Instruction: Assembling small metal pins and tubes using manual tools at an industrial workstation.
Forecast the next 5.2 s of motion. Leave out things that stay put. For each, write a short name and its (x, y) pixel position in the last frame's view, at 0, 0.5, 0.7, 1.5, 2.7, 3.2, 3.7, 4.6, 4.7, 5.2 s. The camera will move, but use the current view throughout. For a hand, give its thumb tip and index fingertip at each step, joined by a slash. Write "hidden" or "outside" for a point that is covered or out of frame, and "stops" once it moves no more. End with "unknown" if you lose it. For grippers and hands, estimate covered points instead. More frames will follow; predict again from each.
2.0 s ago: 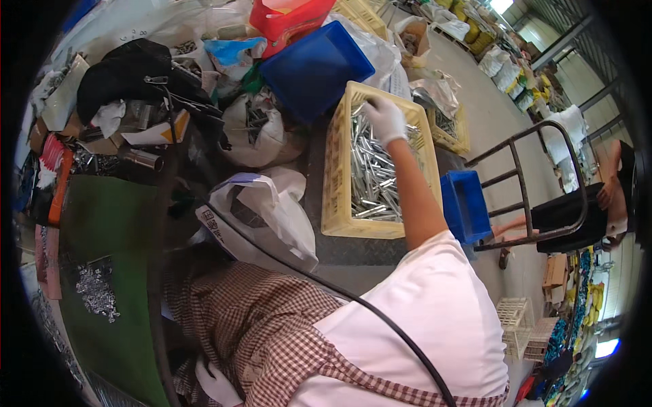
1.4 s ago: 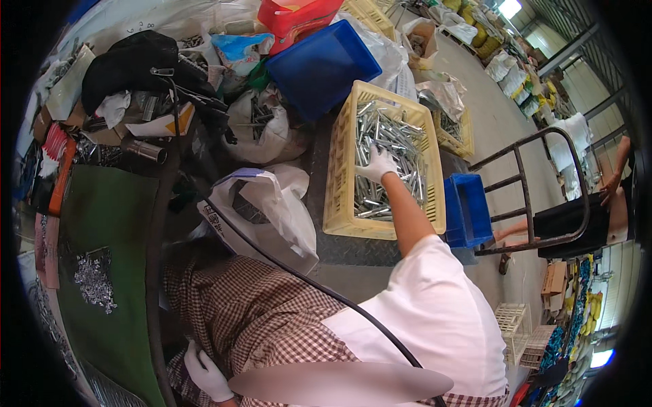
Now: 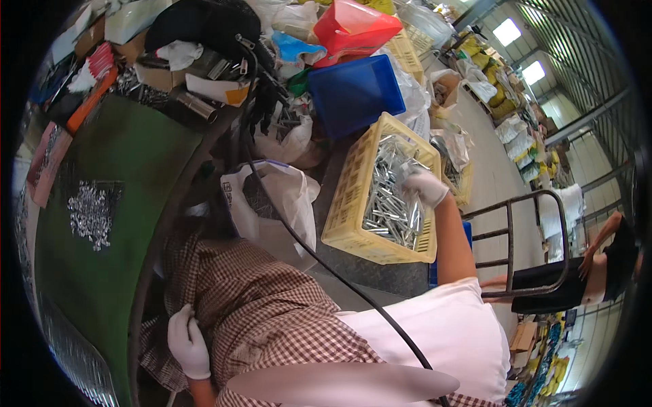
bundle of silver metal tubes: (410, 177) (186, 302) (165, 327) (176, 317) (187, 344) (175, 330) (185, 345) stops
left hand: (188, 320)/(185, 306) (199, 321)/(186, 296) (167, 342)/(164, 320) (204, 349)/(188, 316) (199, 344)/(193, 316) (175, 333)/(187, 318) (169, 339)/(175, 332) (173, 339)/(178, 334) (173, 341)/(177, 334) (170, 333)/(172, 322)
right hand: (404, 188)/(400, 185) (208, 320)/(167, 291) (180, 342)/(149, 319) (161, 314)/(146, 307) (173, 328)/(152, 329) (224, 397)/(204, 391) (340, 182)/(338, 179) (382, 207)/(392, 199) (378, 206)/(387, 199) (381, 178)/(377, 173)

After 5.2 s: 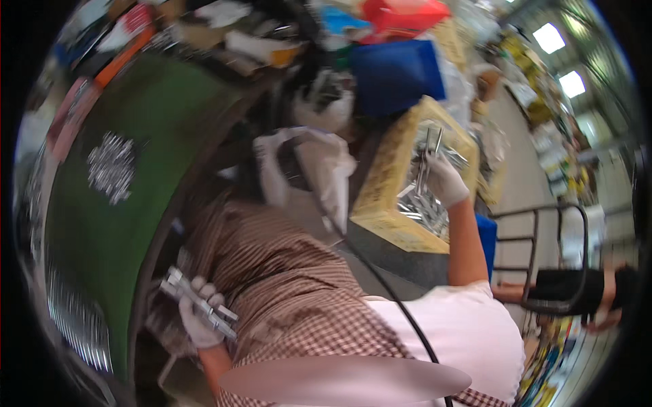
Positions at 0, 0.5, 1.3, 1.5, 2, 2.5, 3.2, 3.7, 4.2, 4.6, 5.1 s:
bundle of silver metal tubes: (199, 303) (199, 325) (196, 326) (165, 312) (167, 321) (169, 332) (178, 352) (182, 352) (179, 351) (183, 352) (137, 312)
left hand: (183, 293)/(187, 282) (178, 324)/(181, 297) (182, 333)/(181, 302) (172, 318)/(168, 299) (177, 366)/(160, 339) (166, 343)/(164, 311) (178, 364)/(170, 332) (185, 360)/(168, 324) (185, 360)/(175, 328) (186, 359)/(176, 326) (138, 324)/(112, 270)
right hand: (423, 162)/(420, 156) (225, 338)/(218, 349) (477, 159)/(445, 191) (396, 51)/(333, 51) unknown

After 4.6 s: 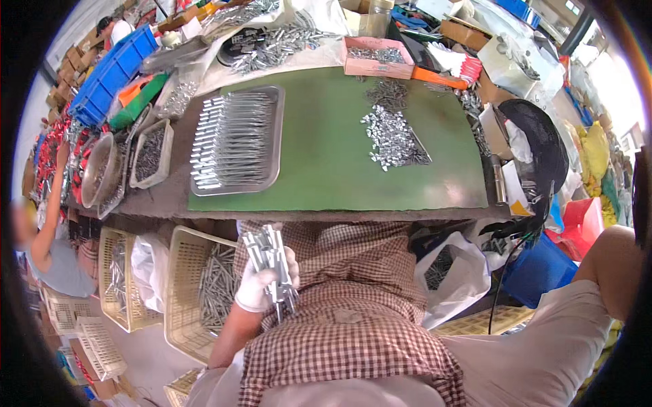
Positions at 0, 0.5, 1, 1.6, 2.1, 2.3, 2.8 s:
bundle of silver metal tubes: (271, 267) (303, 220) (334, 152) (326, 177) (249, 182) (244, 170) (225, 175)
steel tray with rows of metal pins: (236, 140) (236, 140) (236, 140) (236, 140) (231, 140) (230, 138) (225, 133)
left hand: (273, 274)/(285, 249) (308, 230)/(311, 176) (352, 164)/(313, 112) (345, 188)/(305, 143) (262, 195)/(227, 181) (253, 184)/(220, 169) (248, 184)/(209, 168)
right hand: (404, 215)/(377, 165) (457, 208)/(449, 170) (324, 194)/(311, 110) (306, 181)/(298, 154) (288, 195)/(295, 179) (286, 193)/(294, 181) (273, 172)/(280, 162)

